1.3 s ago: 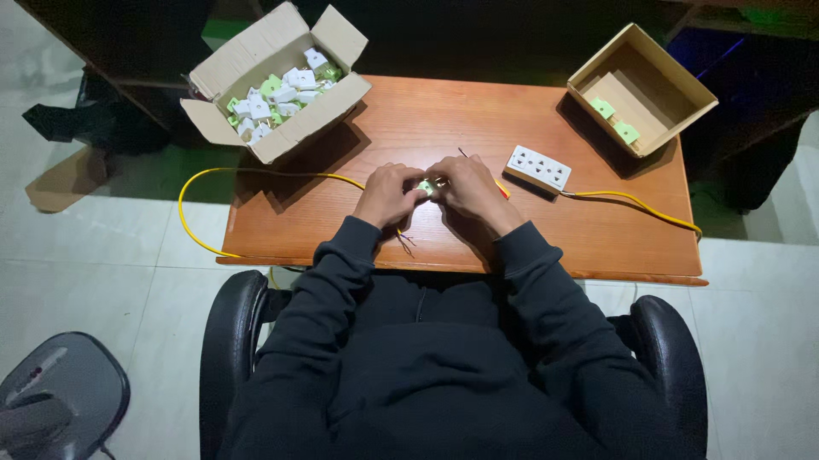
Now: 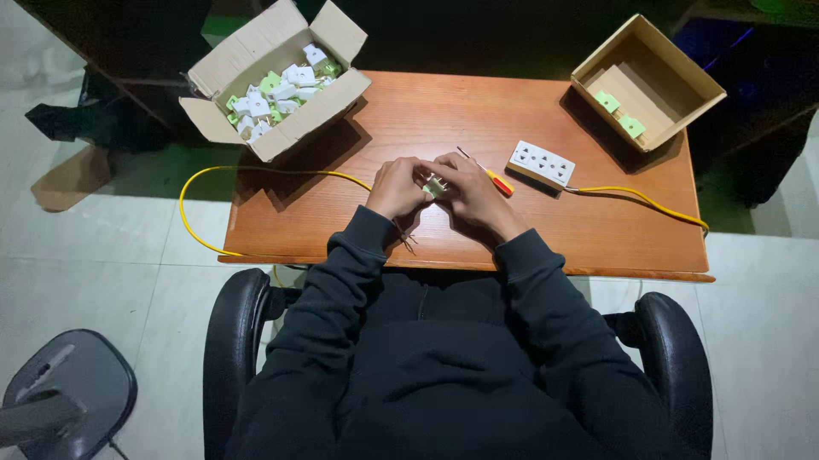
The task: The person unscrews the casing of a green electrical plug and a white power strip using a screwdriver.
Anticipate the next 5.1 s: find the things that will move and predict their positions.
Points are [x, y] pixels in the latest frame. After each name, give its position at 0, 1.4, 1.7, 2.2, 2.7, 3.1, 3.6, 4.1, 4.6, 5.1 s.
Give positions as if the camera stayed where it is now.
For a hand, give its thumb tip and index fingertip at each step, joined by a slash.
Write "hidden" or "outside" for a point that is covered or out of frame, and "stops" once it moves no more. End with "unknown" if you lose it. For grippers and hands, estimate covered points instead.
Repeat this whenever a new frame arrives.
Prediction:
green electrical plug: [434, 187] [435, 171] [433, 170] [432, 168] stops
red and yellow screwdriver: [488, 174] [488, 174] [488, 174] [482, 170] [482, 178] [476, 184] stops
left hand: [432, 197]/[431, 177] [435, 175]/[432, 159] [437, 175]/[432, 160] [437, 170]/[434, 164] [437, 179]/[430, 169] [432, 173]/[427, 161] [442, 175]/[428, 163] [442, 176]/[430, 166] [444, 178]/[432, 166] [437, 177]/[427, 166]
right hand: [436, 197]/[419, 165] [448, 166]/[445, 166] [445, 163]/[438, 162] [467, 165]/[470, 156] [490, 181]/[487, 170] [476, 188]/[476, 181] [477, 194]/[465, 185] [465, 208]/[465, 190] [459, 215]/[464, 194] [471, 196]/[489, 193]

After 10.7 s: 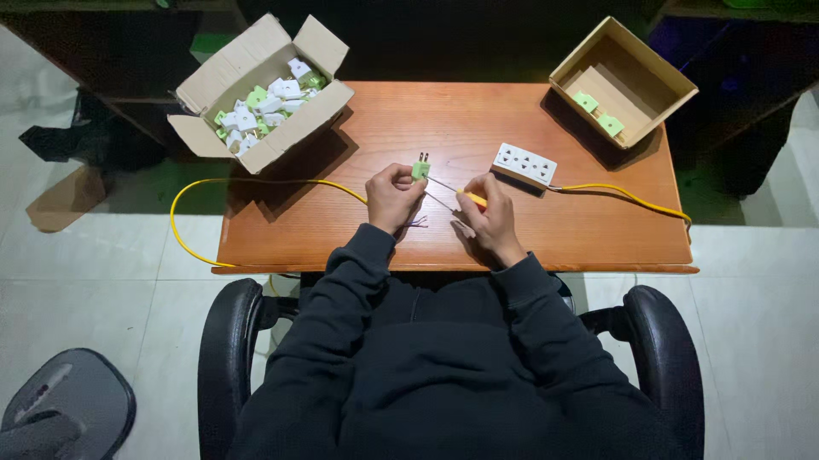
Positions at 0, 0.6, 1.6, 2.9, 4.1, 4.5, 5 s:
green electrical plug: [420, 169] [421, 169] [426, 166] [593, 83] [597, 88] stops
red and yellow screwdriver: [463, 193] [463, 193] [442, 152] stops
left hand: [423, 184]/[416, 172] [425, 185]/[417, 172] [414, 171]/[418, 155] [404, 173]/[401, 152] [360, 145]/[359, 128] [269, 107]/[272, 94] [279, 103]/[268, 98]
right hand: [458, 193]/[468, 190] [459, 192]/[469, 191] [442, 181]/[437, 150] [619, 88]/[616, 87] [487, 202]/[475, 186] [460, 213]/[443, 177] [457, 208]/[444, 186]

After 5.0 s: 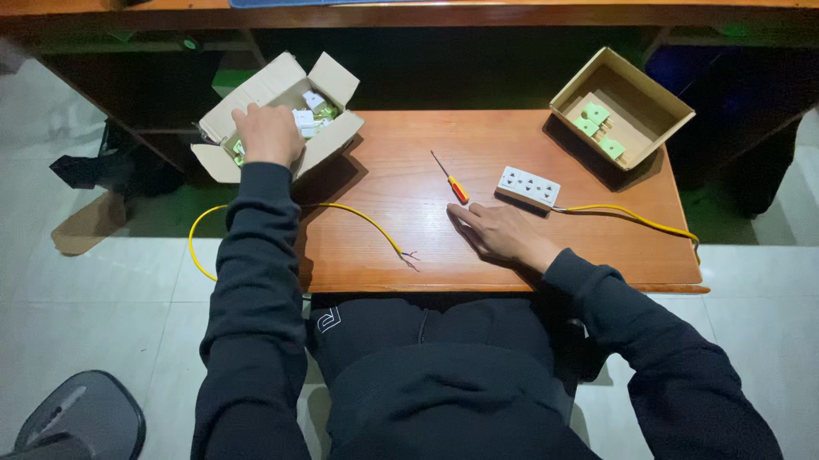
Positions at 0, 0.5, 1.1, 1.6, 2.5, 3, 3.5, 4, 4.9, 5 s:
red and yellow screwdriver: [452, 180] [452, 180] [462, 197] [469, 192] [468, 199] [464, 205] [465, 196] stops
white electrical plug: hidden [395, 182] [421, 182] [423, 184] [434, 194] stops
left hand: [293, 133]/[283, 128] [401, 192]/[396, 180] [427, 193]/[423, 186] [427, 194]/[423, 181] [439, 206]/[432, 200] stops
right hand: [462, 229]/[449, 209] [450, 223]/[440, 198] [474, 208]/[462, 196] [473, 197]/[469, 191] [462, 197]/[462, 180] [457, 207]/[463, 204] [458, 203]/[461, 189] [469, 196]/[470, 189] [466, 202]/[459, 169] [471, 197]/[456, 171]

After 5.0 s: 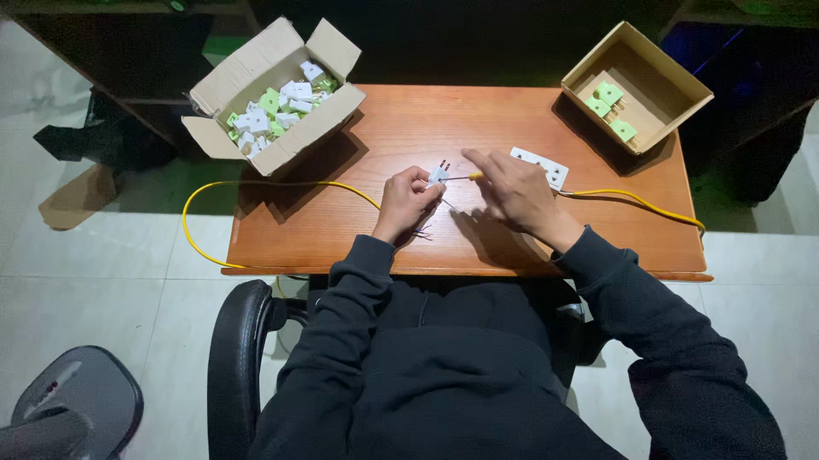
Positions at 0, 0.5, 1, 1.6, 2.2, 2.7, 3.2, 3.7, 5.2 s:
red and yellow screwdriver: [475, 176] [474, 178] [473, 179] [471, 183] [475, 179] [470, 186] [475, 179] [475, 181] [478, 202]
left hand: [440, 188]/[435, 182] [439, 188]/[434, 181] [441, 188]/[436, 182] [441, 188]/[435, 182] [440, 187]/[433, 181] [443, 182]/[435, 176] [450, 194]/[442, 184] [445, 183]/[454, 172] [432, 180]/[439, 178]
right hand: [477, 178]/[463, 150] [470, 186]/[464, 151] [479, 192]/[461, 157] [468, 196]/[450, 161] [480, 185]/[469, 176] [460, 215]/[465, 198] [445, 202]/[448, 170] [439, 203]/[441, 175] [454, 217]/[471, 202]

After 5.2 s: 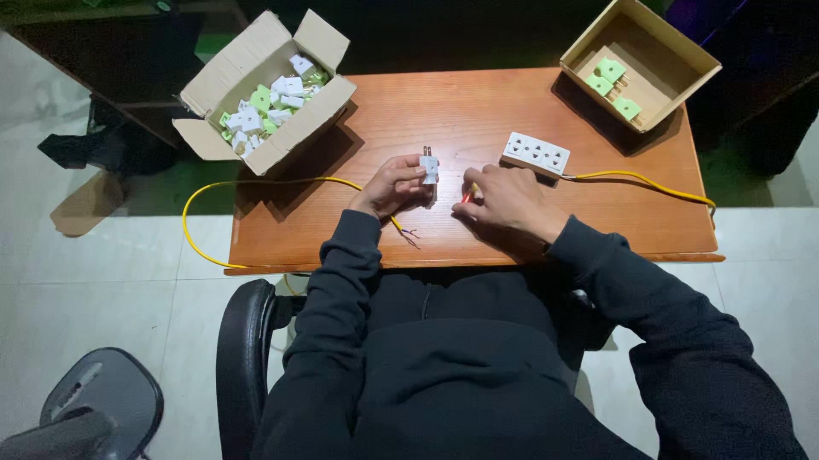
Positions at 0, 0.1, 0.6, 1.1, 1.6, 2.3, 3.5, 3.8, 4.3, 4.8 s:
red and yellow screwdriver: [476, 190] [474, 193] [492, 143] [475, 161] [472, 161] [473, 157] [478, 178] [478, 178] hidden hidden
white electrical plug: [429, 167] [428, 169] [431, 169] [431, 168] [432, 170] [428, 164] [413, 149] [412, 149] [417, 152] [422, 158]
left hand: [429, 169]/[436, 167] [431, 169]/[436, 166] [435, 171]/[439, 167] [434, 171]/[442, 169] [433, 173]/[442, 169] [430, 166]/[439, 163] [414, 150]/[421, 139] [411, 150]/[420, 140] [415, 153]/[424, 143] [421, 155]/[431, 149]
right hand: [453, 207]/[470, 190] [455, 211]/[471, 195] [494, 142]/[489, 136] [474, 159]/[471, 155] [475, 162]/[470, 144] [479, 150]/[472, 144] [439, 292]/[417, 259] [437, 225]/[434, 174] [458, 154]/[442, 124] [431, 164]/[425, 128]

